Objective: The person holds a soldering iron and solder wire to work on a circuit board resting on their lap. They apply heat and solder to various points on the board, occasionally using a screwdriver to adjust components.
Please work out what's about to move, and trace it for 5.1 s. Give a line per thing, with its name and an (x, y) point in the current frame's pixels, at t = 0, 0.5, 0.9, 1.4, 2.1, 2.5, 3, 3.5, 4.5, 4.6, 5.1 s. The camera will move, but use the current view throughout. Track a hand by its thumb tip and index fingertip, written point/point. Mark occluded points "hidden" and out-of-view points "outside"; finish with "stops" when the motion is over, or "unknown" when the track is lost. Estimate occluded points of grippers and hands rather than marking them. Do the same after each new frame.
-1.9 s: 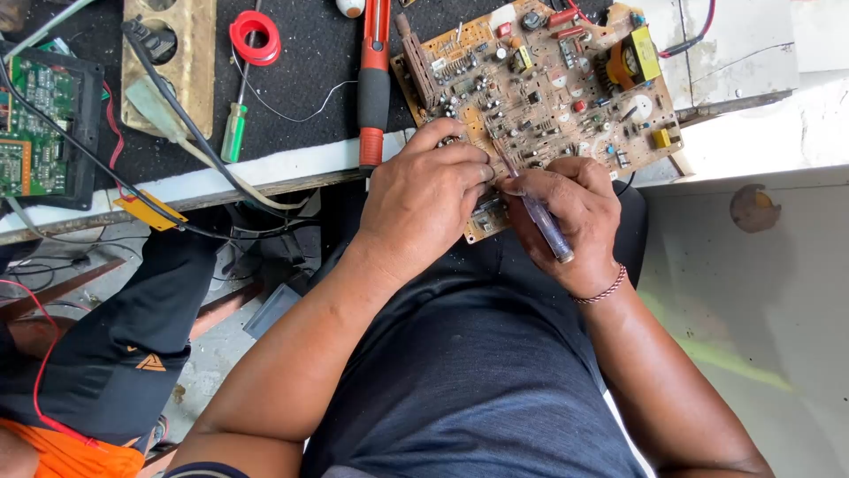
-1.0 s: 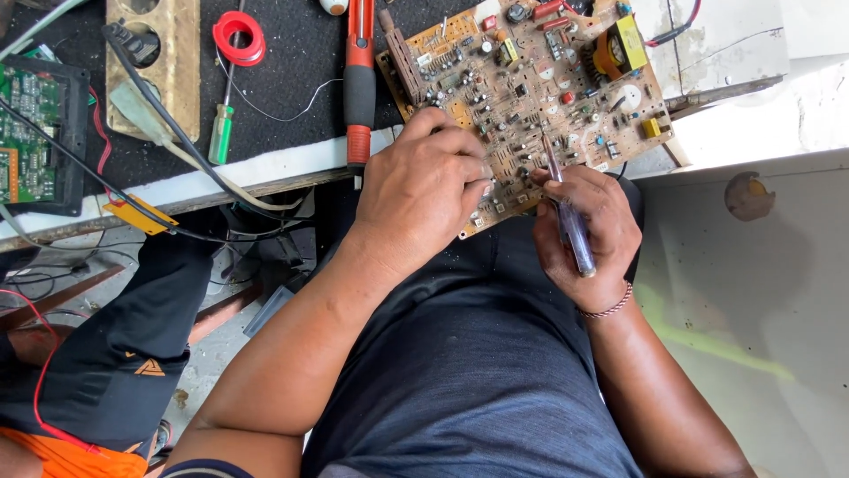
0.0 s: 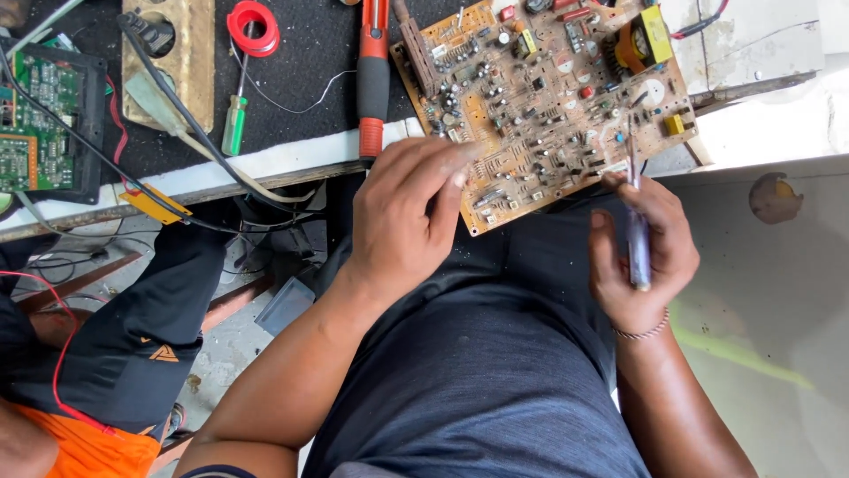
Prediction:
clear purple-handled tester screwdriver: (637, 223) (671, 255) (653, 247) (555, 218) (551, 213) (551, 212) (550, 214) (550, 212) (597, 231) (606, 228) (662, 219)
red and black desoldering pump: (373, 72) (373, 72) (373, 72) (373, 72) (373, 72) (373, 72) (373, 72) (373, 72) (372, 69) (368, 73) (459, 243)
left hand: (452, 171)/(478, 145) (451, 226)/(449, 209) (460, 205)/(460, 185) (461, 199)/(462, 183) (455, 191)/(462, 186) (457, 186)/(458, 171) (455, 188)/(454, 169) (442, 189)/(444, 177) (394, 86)/(350, 76) (385, 95)/(350, 79) (451, 283)/(462, 221)
right hand: (603, 212)/(624, 194) (657, 259)/(657, 240) (630, 243)/(634, 234) (514, 227)/(529, 213) (512, 220)/(522, 208) (511, 218)/(521, 206) (510, 219)/(520, 205) (509, 220)/(521, 206) (556, 231)/(572, 222) (566, 232)/(581, 223) (589, 238)/(621, 222)

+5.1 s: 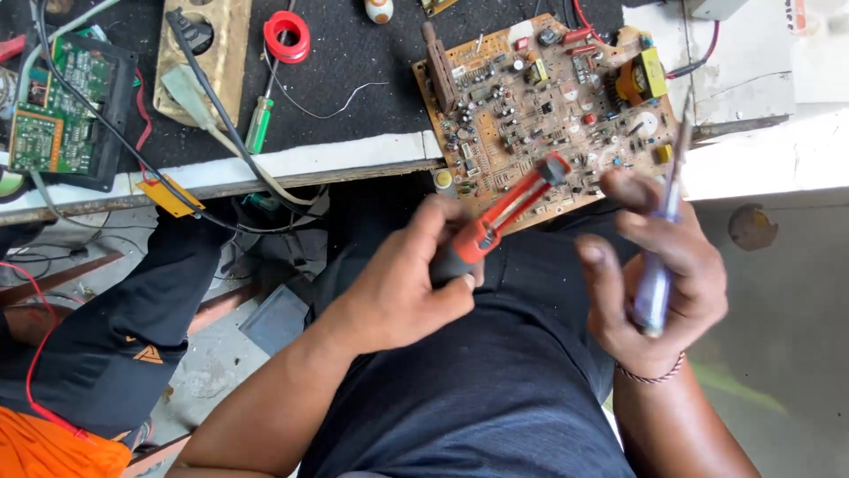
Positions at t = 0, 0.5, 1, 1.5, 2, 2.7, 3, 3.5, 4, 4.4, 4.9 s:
clear purple-handled tester screwdriver: (665, 226) (591, 248) (606, 254) (577, 310) (537, 304) (555, 281) (533, 244) (594, 254) (609, 251) (616, 250) (564, 277)
red and black desoldering pump: (471, 246) (493, 240) (509, 200) (365, 108) (377, 111) (377, 111) (363, 106) (389, 102) (433, 134) (437, 133) (432, 152)
black pump nozzle cap with white tip: hidden hidden hidden (424, 196) (436, 197) (442, 199) (443, 196) (457, 204) (449, 236) (455, 253) (500, 265)
left hand: (463, 283)/(477, 224) (481, 276)/(506, 201) (519, 244)/(529, 174) (345, 74)/(372, 67) (359, 74)/(382, 69) (354, 75)/(383, 68) (338, 76)/(368, 58) (354, 76)/(400, 45) (376, 75)/(463, 149) (440, 116)/(465, 125) (450, 116)/(441, 119)
right hand: (597, 242)/(628, 227) (581, 248)/(550, 256) (574, 249)/(556, 250) (560, 315)/(551, 270) (518, 312)/(509, 267) (555, 281)/(528, 247) (559, 243)/(521, 229) (605, 258)/(578, 222) (610, 264)/(597, 217) (619, 260)/(604, 221) (515, 264)/(497, 256)

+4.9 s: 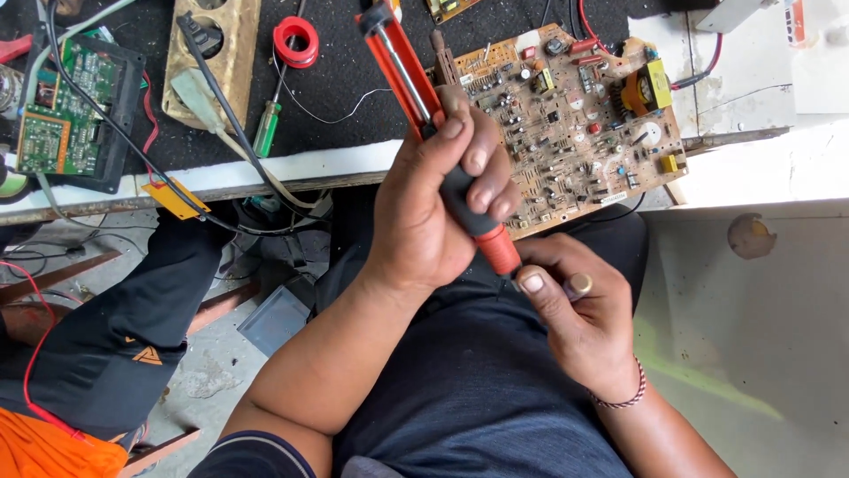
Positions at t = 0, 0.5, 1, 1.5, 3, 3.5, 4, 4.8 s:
clear purple-handled tester screwdriver: (573, 287) (542, 294) (530, 306) (531, 309) (533, 270) (538, 270) (538, 283) (577, 249)
red and black desoldering pump: (446, 162) (462, 166) (484, 186) (502, 191) (482, 151) (451, 147) (453, 155) (427, 126)
black pump nozzle cap with white tip: (513, 276) (499, 300) (494, 331) hidden hidden (518, 257) (529, 264) (536, 231)
left hand: (468, 129)/(457, 131) (491, 142)/(473, 175) (504, 188)/(500, 207) (541, 199)/(522, 210) (495, 117)/(498, 157) (469, 101)/(475, 119) (455, 100)/(466, 146) (390, 74)/(427, 75)
right hand: (525, 273)/(506, 264) (495, 299)/(464, 308) (495, 332)/(449, 325) (476, 336)/(470, 333) (495, 290)/(470, 301) (486, 266)/(497, 242) (504, 264)/(507, 252) (529, 246)/(509, 213)

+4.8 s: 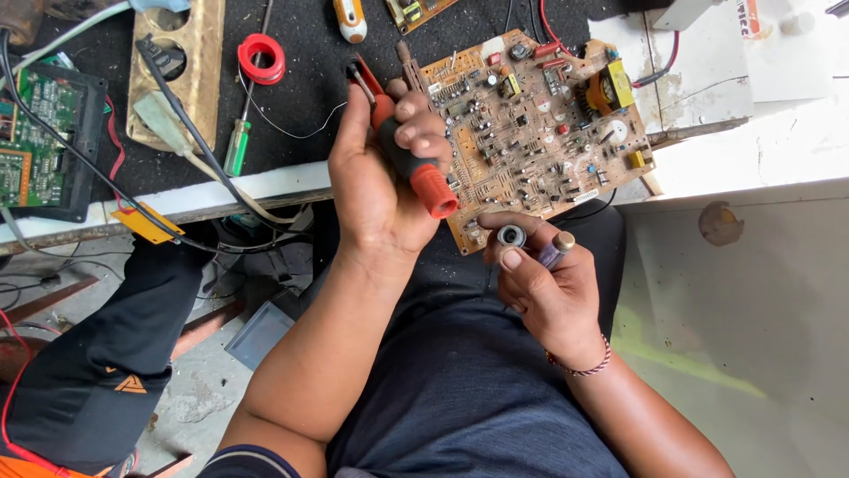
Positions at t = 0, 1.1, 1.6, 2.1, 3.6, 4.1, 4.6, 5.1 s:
clear purple-handled tester screwdriver: (552, 252) (532, 164) (556, 162) (577, 188) (461, 282) (506, 255) (606, 270) (558, 260)
red and black desoldering pump: (398, 139) (350, 120) (310, 130) (295, 143) (407, 183) (423, 154) (319, 145) (327, 144)
black pump nozzle cap with white tip: (511, 238) (515, 153) (509, 149) stops
left hand: (357, 90)/(394, 90) (332, 88)/(354, 46) (295, 147)/(351, 150) (347, 130)/(346, 149) (362, 183)/(426, 196) (425, 162)/(443, 178) (262, 89)/(306, 118) (286, 99)/(308, 105)
right hand: (505, 253)/(485, 220) (522, 169)/(515, 134) (520, 165)/(521, 127) (520, 181)/(527, 148) (461, 239)/(426, 185) (473, 222)/(458, 155) (663, 231)/(580, 197) (525, 273)/(537, 239)

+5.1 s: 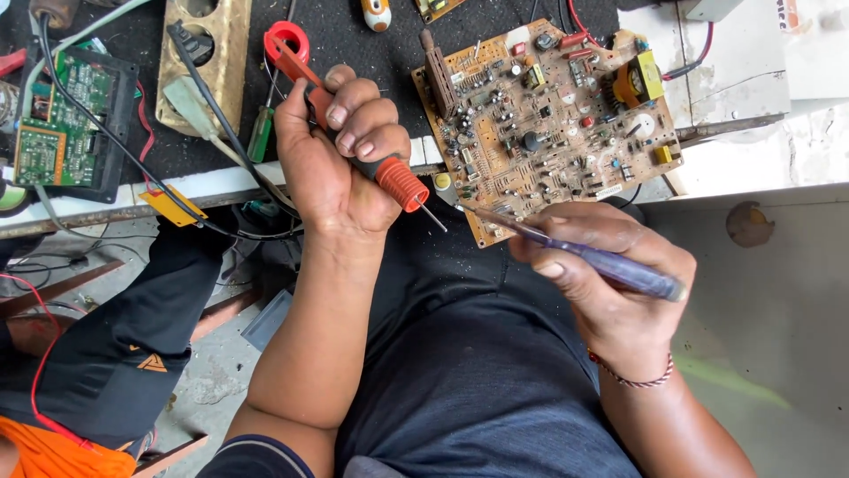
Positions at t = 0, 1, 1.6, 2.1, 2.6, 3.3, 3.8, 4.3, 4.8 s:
clear purple-handled tester screwdriver: (577, 252) (527, 282) (526, 284) (552, 265) (568, 257) (576, 249) (567, 261) (543, 276) (526, 289)
red and black desoldering pump: (348, 130) (359, 133) (376, 135) (380, 135) (384, 137) (394, 138) (382, 132) stops
left hand: (309, 84)/(330, 91) (327, 89)/(347, 96) (343, 92)/(358, 95) (345, 89)/(360, 94) (348, 89)/(365, 94) (361, 90)/(382, 98) (348, 86)/(368, 92) (349, 81)/(363, 83) (349, 84)/(364, 85)
right hand: (543, 264)/(555, 231) (492, 280)/(493, 260) (498, 284)/(501, 264) (513, 259)/(524, 241) (534, 250)/(542, 234) (512, 244)/(523, 234) (509, 253)/(518, 238) (501, 274)/(512, 258) (486, 290)/(499, 267)

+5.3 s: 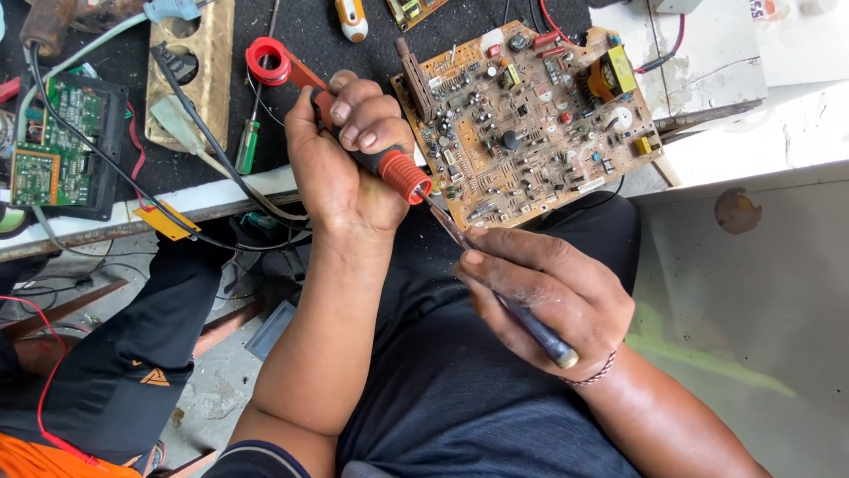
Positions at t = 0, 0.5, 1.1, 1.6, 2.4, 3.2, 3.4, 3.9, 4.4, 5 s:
clear purple-handled tester screwdriver: (501, 287) (503, 276) (518, 271) (522, 273) (564, 254) (556, 270) (538, 276) (523, 281) (539, 278) (572, 261)
red and black desoldering pump: (358, 133) (355, 132) (361, 133) (366, 131) (379, 138) (382, 136) (378, 135) (373, 135) (381, 135) (388, 137)
left hand: (317, 90)/(335, 92) (320, 90)/(333, 93) (325, 89)/(338, 92) (326, 88)/(343, 89) (339, 86)/(361, 95) (345, 88)/(363, 96) (342, 91)/(357, 94) (341, 91)/(354, 93) (345, 89)/(362, 93) (348, 88)/(373, 98)
right hand: (468, 283)/(474, 258) (470, 277)/(473, 255) (481, 266)/(492, 249) (483, 270)/(492, 257) (518, 242)/(524, 234) (505, 257)/(523, 246) (494, 270)/(503, 253) (500, 281)/(496, 261) (501, 278)/(504, 261) (513, 254)/(528, 236)

